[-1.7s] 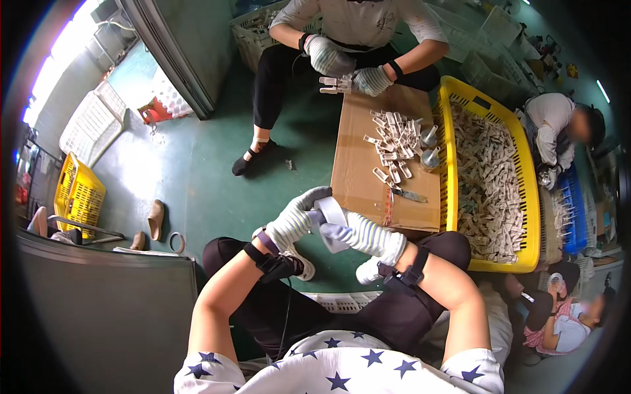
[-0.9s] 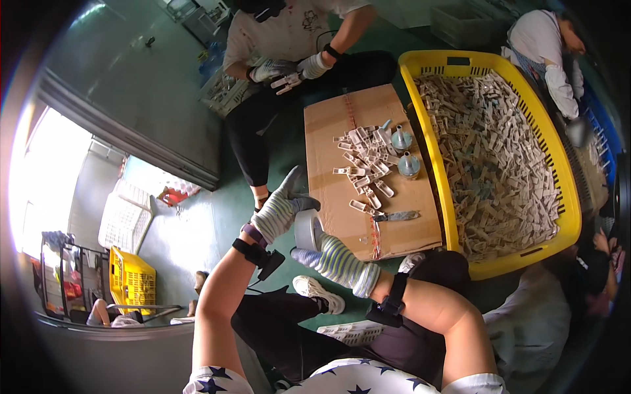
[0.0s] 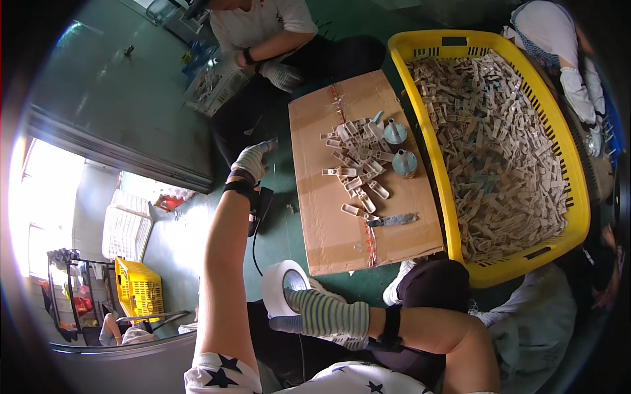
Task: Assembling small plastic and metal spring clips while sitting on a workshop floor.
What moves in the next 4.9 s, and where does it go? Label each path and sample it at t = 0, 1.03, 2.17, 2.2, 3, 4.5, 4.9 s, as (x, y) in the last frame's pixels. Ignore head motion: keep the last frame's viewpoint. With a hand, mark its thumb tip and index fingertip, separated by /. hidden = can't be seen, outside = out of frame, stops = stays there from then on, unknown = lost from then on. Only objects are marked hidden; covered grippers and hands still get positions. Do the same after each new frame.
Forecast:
white tape roll: (285, 290) (288, 288) (334, 299) stops
left hand: (273, 142)/(271, 146) (258, 157)/(256, 150) (333, 285)/(339, 270) (333, 284)/(340, 271) (329, 289)/(336, 278) (333, 290)/(338, 274) (333, 290)/(339, 273)
right hand: (283, 325)/(284, 303) (283, 321)/(279, 310) (327, 288)/(323, 290) (328, 288)/(324, 290) (334, 295)/(333, 289) (332, 293)/(334, 281) (334, 293)/(338, 281)

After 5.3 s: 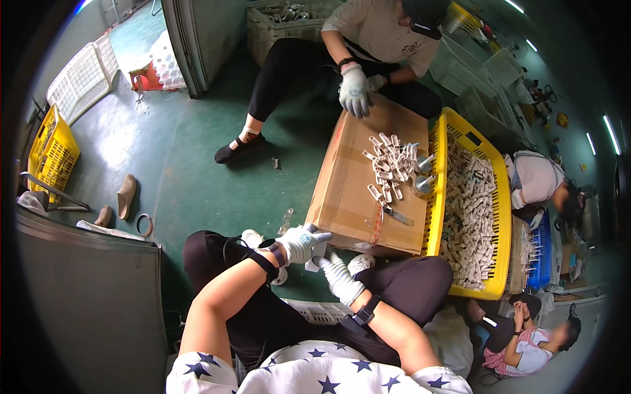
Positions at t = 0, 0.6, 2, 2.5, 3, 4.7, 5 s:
white tape roll: (315, 256) (316, 254) (308, 250) (295, 240) (286, 234) stops
metal spool fixture with stem: hidden hidden hidden hidden hidden (382, 377) (399, 369)
left hand: (317, 256)/(331, 238) (309, 247)/(331, 239) (292, 248)/(318, 232) (288, 236)/(293, 215) (279, 230)/(295, 212) (298, 214)/(294, 214) (290, 232)/(302, 218)
right hand: (316, 259)/(317, 247) (362, 257)/(364, 242) (383, 365)/(384, 367) (370, 362)/(373, 357) (358, 373)/(362, 368) (396, 364)/(395, 362) (402, 377)/(401, 375)

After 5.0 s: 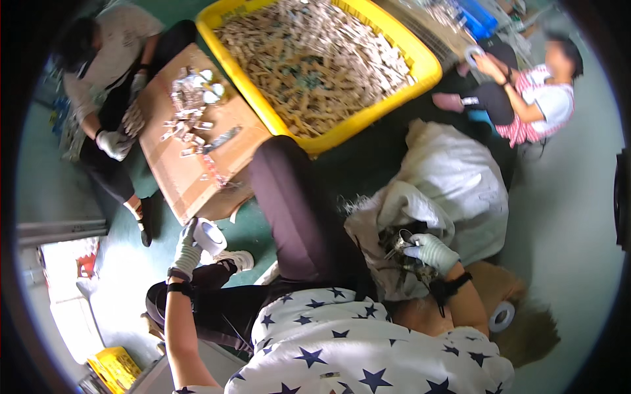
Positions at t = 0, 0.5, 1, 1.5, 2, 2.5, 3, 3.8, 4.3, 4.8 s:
white tape roll: (209, 236) (221, 234) (224, 233) (219, 236) (223, 235) (233, 224) (228, 235) (226, 233) (224, 239) (224, 238)
metal spool fixture with stem: hidden (229, 107) (201, 104) stops
metal spool fixture with stem: (402, 246) (272, 124) (267, 127) (252, 114) (257, 112) (264, 76) (246, 92) (217, 102) stops
left hand: (210, 234)/(206, 218) (217, 241)/(212, 218) (222, 234)/(217, 216) (212, 240)/(215, 217) (217, 235)/(219, 219) (235, 228)/(228, 211) (226, 234)/(221, 220) (222, 237)/(218, 214) (227, 230)/(221, 215) (214, 218)/(218, 217)
right hand: (412, 253)/(412, 249) (251, 95)/(248, 108) (257, 106)/(255, 113) (237, 98)/(238, 94) (243, 129)/(258, 89) (244, 81)/(254, 62) (238, 112)/(247, 77) (227, 242)/(224, 232) (219, 242)/(222, 242) (222, 198)/(219, 186)

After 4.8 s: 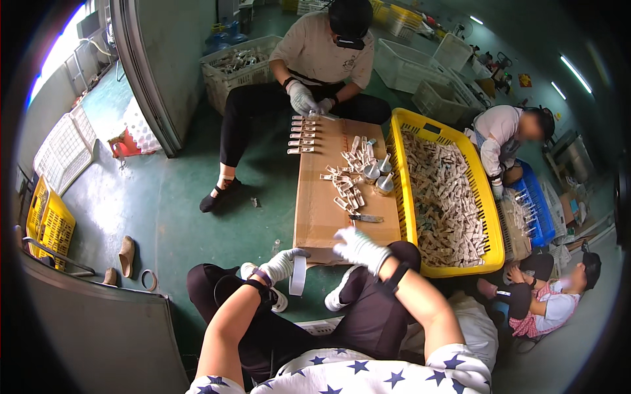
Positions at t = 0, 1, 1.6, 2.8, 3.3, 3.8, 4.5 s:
tape-wrapped knife blade: (366, 219) (342, 225) stops
right hand: (337, 250)/(337, 239) (355, 228)/(356, 224) (348, 234)/(350, 230) stops

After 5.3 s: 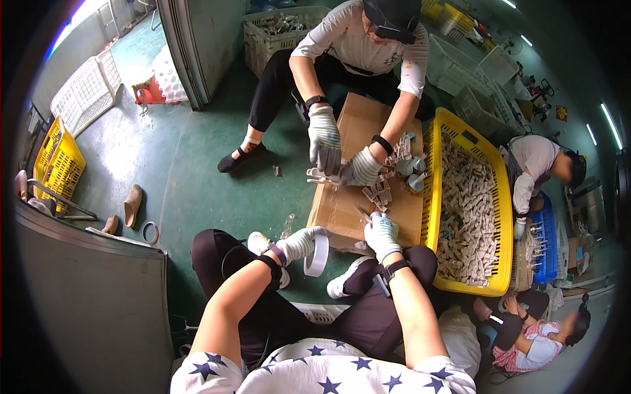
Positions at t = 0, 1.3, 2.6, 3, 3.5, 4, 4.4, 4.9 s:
white tape roll: (317, 255) (319, 256) (311, 251) (313, 259) (313, 270) (318, 262) (332, 226) (350, 185)
tape-wrapped knife blade: (366, 216) (365, 213) hidden (330, 228) (335, 230) (376, 216) (384, 222) (384, 222)
left hand: (320, 247)/(329, 237) (325, 249)/(334, 240) (327, 243)/(331, 240) (317, 248)/(330, 239) (310, 261)/(331, 253) (313, 254)/(332, 241) (316, 206)/(333, 190) (359, 159)/(355, 126)
right hand: (371, 225)/(375, 221) (371, 222)/(377, 219) (340, 233)/(340, 229) (341, 233)/(339, 229) (347, 234)/(345, 228) (377, 225)/(384, 207) (331, 236)/(323, 227) (353, 199)/(345, 187)

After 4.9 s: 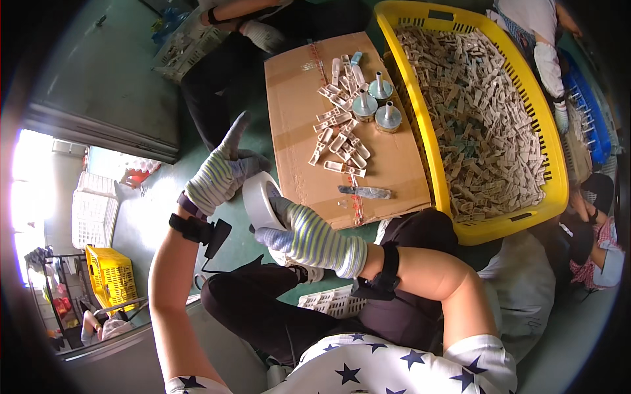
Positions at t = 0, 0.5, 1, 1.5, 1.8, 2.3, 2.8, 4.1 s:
white tape roll: (264, 205) (270, 186) (271, 183) (290, 282) (304, 278) (315, 261) (316, 255) (324, 240)
left hand: (261, 165)/(248, 120) (260, 79)/(248, 74) (264, 76)/(261, 79) (243, 174)/(248, 173) (279, 233)/(278, 218) (306, 234)/(300, 217) (306, 231)/(298, 214) (300, 229)/(307, 219)
right hand: (260, 234)/(257, 215) (260, 231)/(265, 197) (260, 222)/(263, 196) (279, 309)/(282, 283) (295, 281)/(293, 277) (314, 255)/(311, 263) (311, 250)/(309, 259) (412, 200)/(422, 160)

